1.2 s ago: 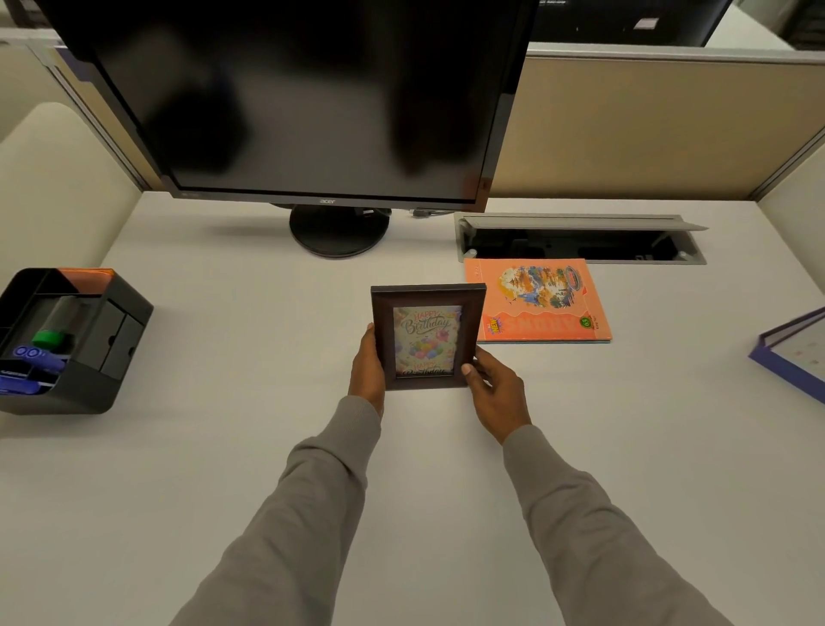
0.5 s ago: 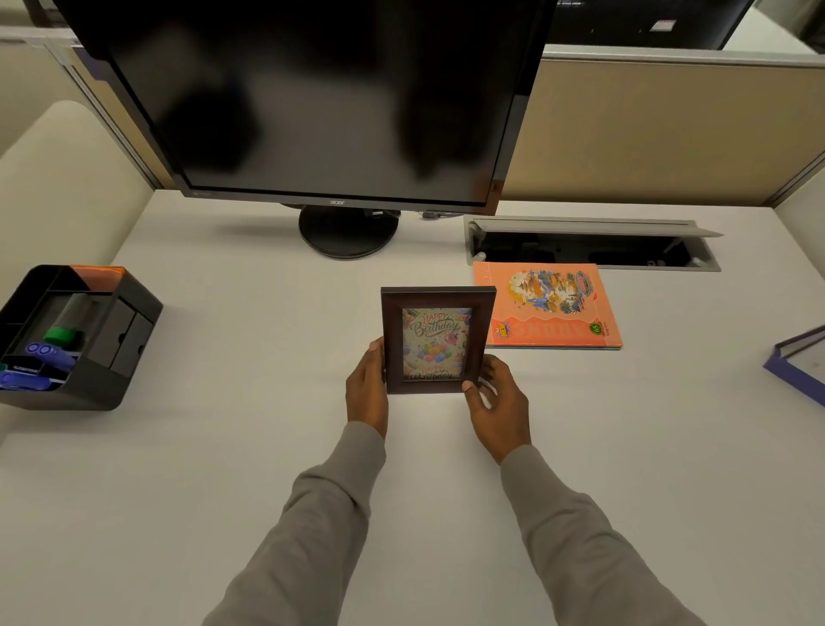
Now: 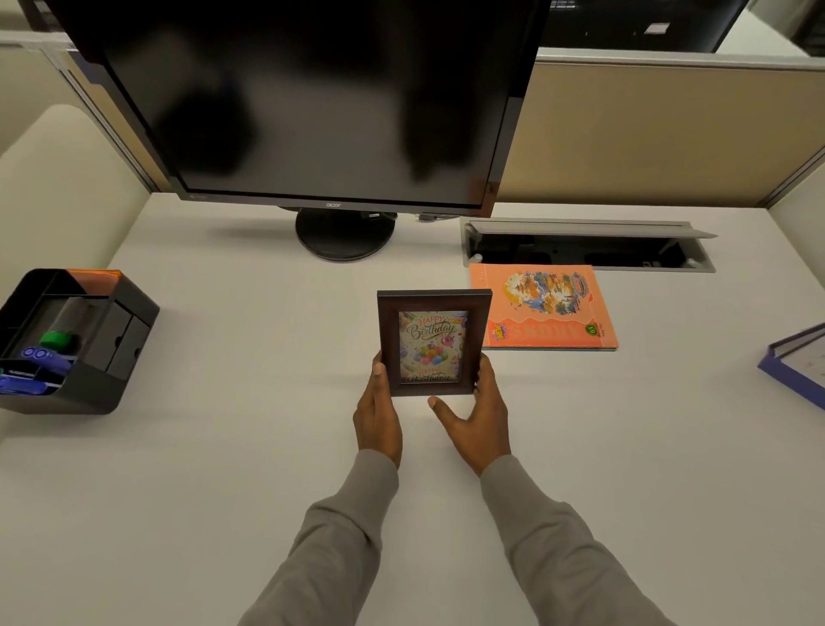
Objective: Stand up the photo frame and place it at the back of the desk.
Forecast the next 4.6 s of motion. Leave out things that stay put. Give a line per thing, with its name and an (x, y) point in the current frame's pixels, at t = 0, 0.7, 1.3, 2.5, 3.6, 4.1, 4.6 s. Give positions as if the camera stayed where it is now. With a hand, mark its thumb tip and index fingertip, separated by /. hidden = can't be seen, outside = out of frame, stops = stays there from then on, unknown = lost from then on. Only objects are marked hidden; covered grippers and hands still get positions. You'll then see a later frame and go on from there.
brown photo frame with birthday picture: (433, 343) (550, 325) (735, 354) (757, 291) (749, 298) (763, 304) (761, 303)
left hand: (380, 365)/(388, 350) (484, 349)/(493, 334) (665, 350)/(667, 344) (667, 405)/(661, 370) stops
right hand: (432, 398)/(476, 354) (490, 365)/(586, 337) (638, 359)/(755, 378) (688, 289)/(789, 328) (664, 316)/(765, 357) (672, 317)/(763, 362) (681, 310)/(743, 358)

